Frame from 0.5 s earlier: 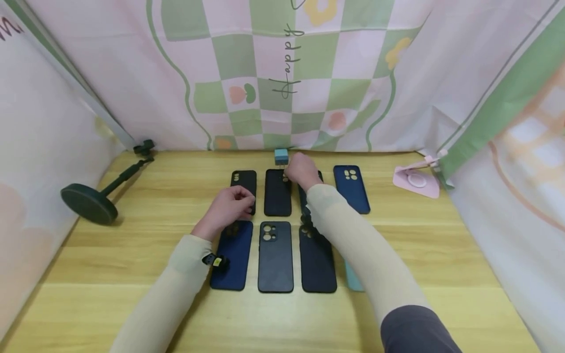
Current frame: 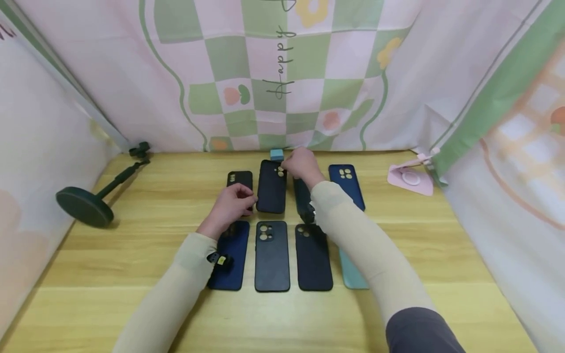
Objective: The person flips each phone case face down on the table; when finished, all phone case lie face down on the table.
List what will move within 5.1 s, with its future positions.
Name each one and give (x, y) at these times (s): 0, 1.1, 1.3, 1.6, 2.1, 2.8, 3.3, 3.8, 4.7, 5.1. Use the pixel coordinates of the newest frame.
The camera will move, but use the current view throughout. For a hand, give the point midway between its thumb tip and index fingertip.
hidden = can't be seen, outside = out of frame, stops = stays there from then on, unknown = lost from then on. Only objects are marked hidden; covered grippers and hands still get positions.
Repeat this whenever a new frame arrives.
dark green phone case: (301, 192) (301, 192) (301, 192) (301, 192) (301, 192) (301, 192) (301, 192) (301, 192) (301, 192) (314, 200)
left hand: (267, 197) (270, 203) (272, 205) (277, 206) (269, 197) (271, 196) (276, 195) (279, 195) (304, 199) (302, 200)
right hand: (299, 169) (282, 161) (279, 160) (279, 162) (283, 153) (292, 164) (288, 172) (291, 179) (332, 174) (328, 178)

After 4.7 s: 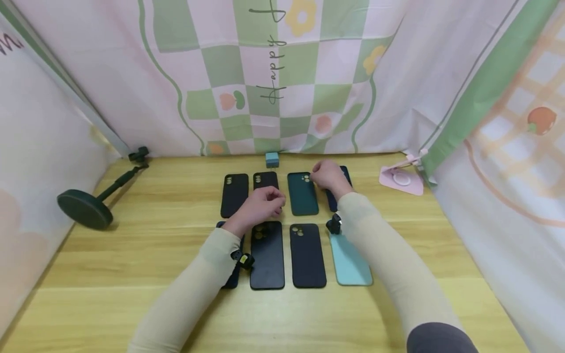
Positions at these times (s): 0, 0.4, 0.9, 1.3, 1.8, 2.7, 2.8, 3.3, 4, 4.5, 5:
dark green phone case: (303, 193) (301, 194) (301, 187) (295, 191) (288, 196) (292, 187) (293, 186) (296, 190) (301, 188) (304, 184) (304, 184)
left hand: (297, 199) (296, 199) (300, 200) (295, 202) (288, 203) (289, 198) (290, 198) (295, 199) (303, 194) (308, 193) (333, 197)
right hand: (325, 175) (321, 179) (320, 170) (317, 168) (299, 162) (312, 156) (312, 156) (316, 169) (318, 173) (325, 173) (355, 170)

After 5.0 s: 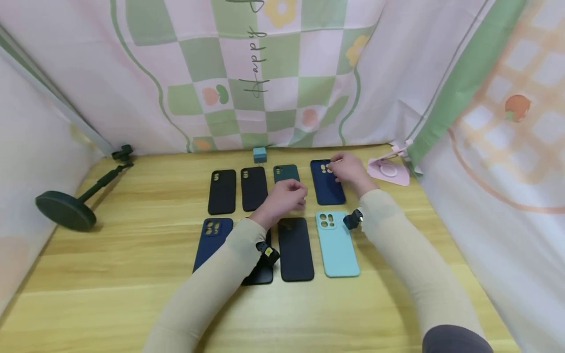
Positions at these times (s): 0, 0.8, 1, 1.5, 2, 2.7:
navy blue phone case: (328, 182) (336, 179) (341, 175) (337, 176) (332, 180) (332, 185)
right hand: (342, 163) (347, 170) (347, 167) (345, 158) (332, 146) (342, 143)

